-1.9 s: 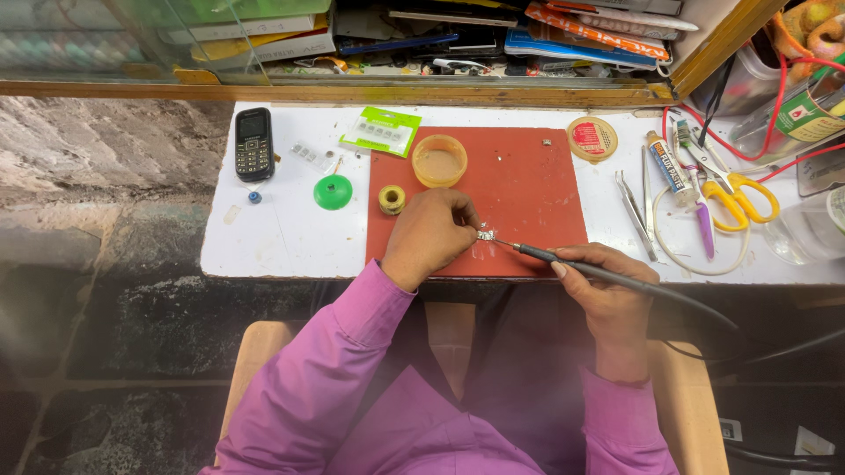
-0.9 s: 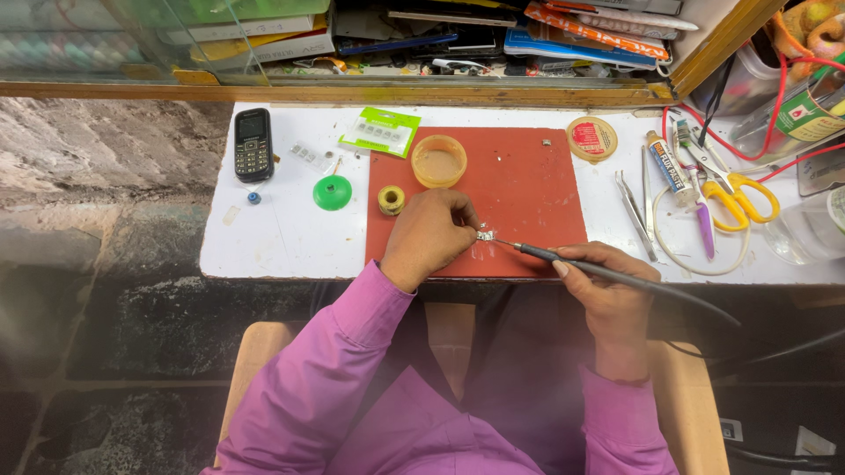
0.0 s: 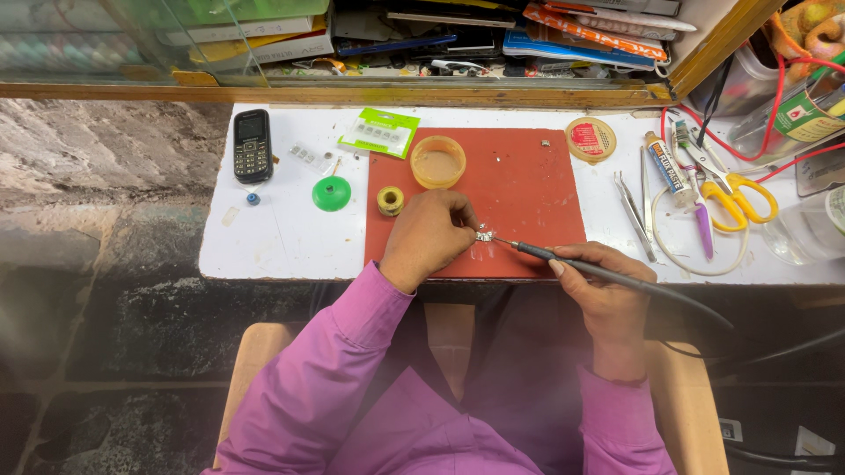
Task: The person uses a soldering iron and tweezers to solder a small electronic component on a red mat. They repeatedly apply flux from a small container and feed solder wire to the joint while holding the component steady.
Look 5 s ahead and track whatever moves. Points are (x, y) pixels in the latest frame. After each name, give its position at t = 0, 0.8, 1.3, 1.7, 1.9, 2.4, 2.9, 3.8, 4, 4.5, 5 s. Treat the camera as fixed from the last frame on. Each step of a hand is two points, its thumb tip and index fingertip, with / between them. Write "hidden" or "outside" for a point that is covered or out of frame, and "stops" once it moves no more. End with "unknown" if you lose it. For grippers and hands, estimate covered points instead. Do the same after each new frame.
black soldering iron: (573, 264) (573, 264) (582, 261) (591, 255) (591, 256) (589, 258) (567, 271) (556, 258) stops
left hand: (467, 233)/(469, 229) (468, 233)/(469, 230) (475, 246)/(463, 234) (485, 241)/(488, 225) (489, 236)/(495, 219) (469, 251)/(455, 234) (457, 236)/(443, 237) (458, 240)/(458, 236) stops
right hand: (555, 262)/(563, 248) (556, 263)/(563, 248) (567, 261)/(577, 242) (577, 256)/(588, 239) (579, 256)/(590, 239) (575, 257)/(586, 240) (545, 267)/(551, 251) (533, 259)/(535, 244) stops

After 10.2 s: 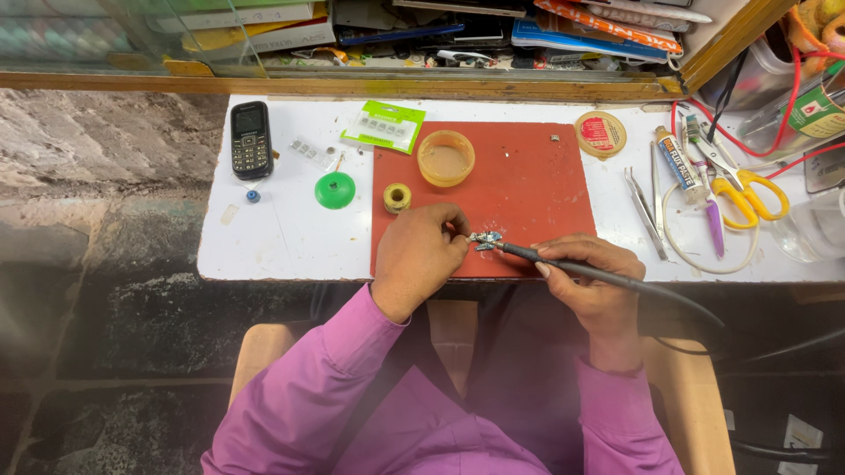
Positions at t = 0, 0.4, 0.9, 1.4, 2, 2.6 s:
black soldering iron: (564, 264) (569, 269) (576, 280) (579, 286) (582, 276) (584, 275)
left hand: (461, 238)/(462, 235) (460, 240)/(460, 235) (464, 255)/(463, 246) (471, 245)/(483, 223) (483, 253)/(474, 251) (484, 249)/(472, 256)
right hand: (543, 265)/(546, 250) (551, 268)/(556, 254) (558, 277)/(565, 263) (562, 284)/(570, 269) (565, 277)/(571, 263) (565, 278)/(567, 260)

